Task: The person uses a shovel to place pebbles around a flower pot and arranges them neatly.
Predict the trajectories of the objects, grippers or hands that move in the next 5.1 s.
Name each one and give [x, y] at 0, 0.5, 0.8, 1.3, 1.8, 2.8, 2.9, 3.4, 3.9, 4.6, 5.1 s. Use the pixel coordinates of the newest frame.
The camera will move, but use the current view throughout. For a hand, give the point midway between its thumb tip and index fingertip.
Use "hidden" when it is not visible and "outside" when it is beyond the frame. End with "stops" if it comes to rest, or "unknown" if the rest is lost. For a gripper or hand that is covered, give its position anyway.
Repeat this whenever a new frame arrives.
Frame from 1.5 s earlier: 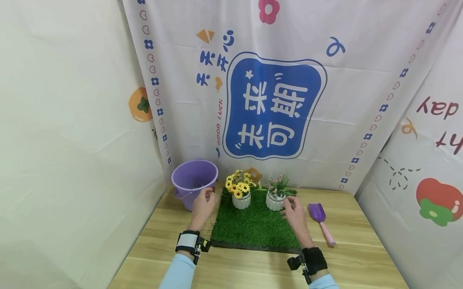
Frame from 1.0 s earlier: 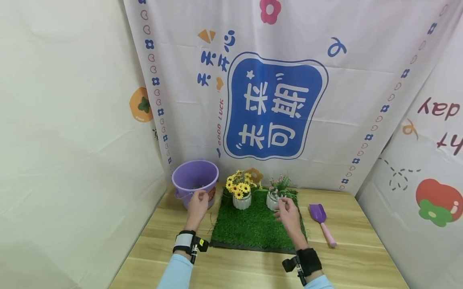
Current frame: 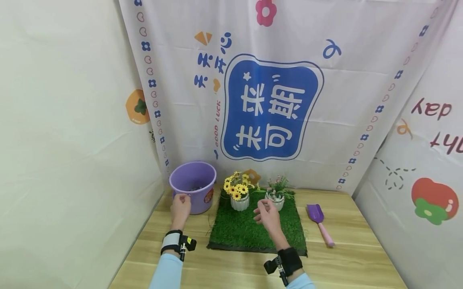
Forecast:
purple plastic bucket: [193, 186] [193, 186] [193, 186] [193, 186] [193, 186] [192, 189] [192, 189] [192, 193] [192, 195] [199, 198] [210, 214]
left hand: [181, 196] [173, 194] [171, 194] [171, 192] [174, 190] [179, 191] [179, 192] [179, 197] [177, 200] [177, 199] [181, 214]
right hand: [253, 201] [248, 202] [246, 204] [246, 206] [246, 209] [244, 213] [244, 214] [244, 215] [242, 216] [241, 215] [239, 208]

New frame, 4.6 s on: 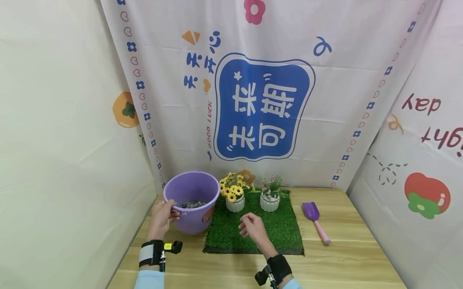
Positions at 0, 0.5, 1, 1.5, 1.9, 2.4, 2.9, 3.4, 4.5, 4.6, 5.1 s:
purple plastic bucket: [192, 201] [203, 218] [209, 239] [209, 252] stops
left hand: [170, 203] [174, 219] [177, 242] [176, 257] [177, 261] [178, 263] [178, 260] [177, 257] [178, 244] stops
right hand: [236, 217] [234, 210] [233, 222] [235, 235] [235, 239] [235, 241] [236, 243] [235, 242] [277, 214] [281, 213] [298, 219]

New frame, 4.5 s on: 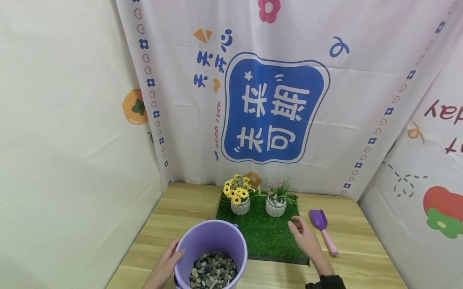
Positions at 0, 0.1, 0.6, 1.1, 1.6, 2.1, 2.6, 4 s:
right hand: [283, 220] [287, 219] [305, 226] [311, 231] [315, 231] [317, 232] [319, 234] [321, 237]

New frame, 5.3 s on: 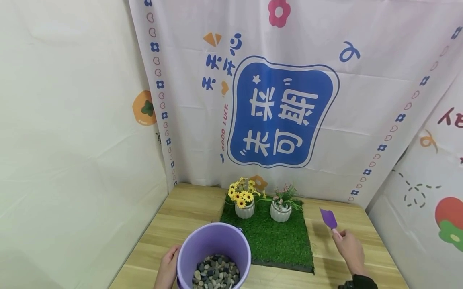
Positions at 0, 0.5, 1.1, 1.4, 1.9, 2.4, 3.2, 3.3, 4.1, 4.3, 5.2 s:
purple shovel with pink handle: [333, 226] [333, 221] [330, 216] [327, 216] [319, 215] [313, 217] [285, 222] [283, 223] [262, 230] [260, 232] [250, 244]
right hand: [330, 235] [331, 230] [330, 226] [327, 226] [320, 226] [314, 229] [291, 232] [288, 232] [271, 238] [268, 240] [257, 249]

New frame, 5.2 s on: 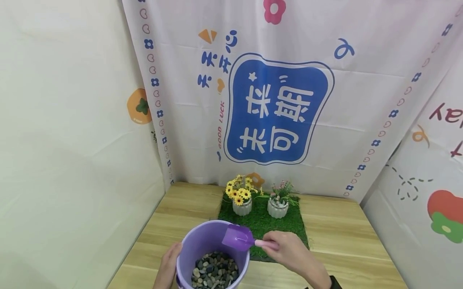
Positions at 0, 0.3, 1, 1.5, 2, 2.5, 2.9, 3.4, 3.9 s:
purple shovel with pink handle: [248, 241] [244, 244] [240, 247] [230, 250] [225, 258] [216, 266] [223, 269] stops
right hand: [255, 246] [251, 247] [243, 249] [235, 251] [227, 255] [218, 260] [223, 261] [224, 258] [222, 257]

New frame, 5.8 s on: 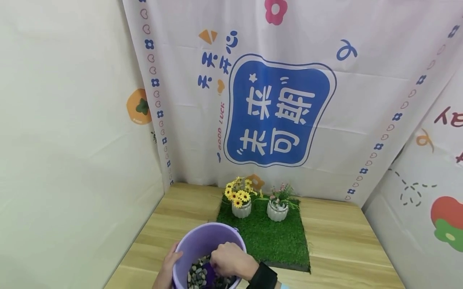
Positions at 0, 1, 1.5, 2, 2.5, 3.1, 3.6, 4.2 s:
purple shovel with pink handle: [212, 271] [208, 272] [209, 271] [209, 270] [209, 265] [212, 259] [216, 254] [228, 242]
scoopful of pebbles: hidden [194, 279] [192, 279] [192, 275] [191, 270] [193, 261] [197, 254] [210, 243]
right hand: [213, 267] [205, 268] [206, 268] [209, 266] [209, 264] [213, 259] [217, 254] [229, 242]

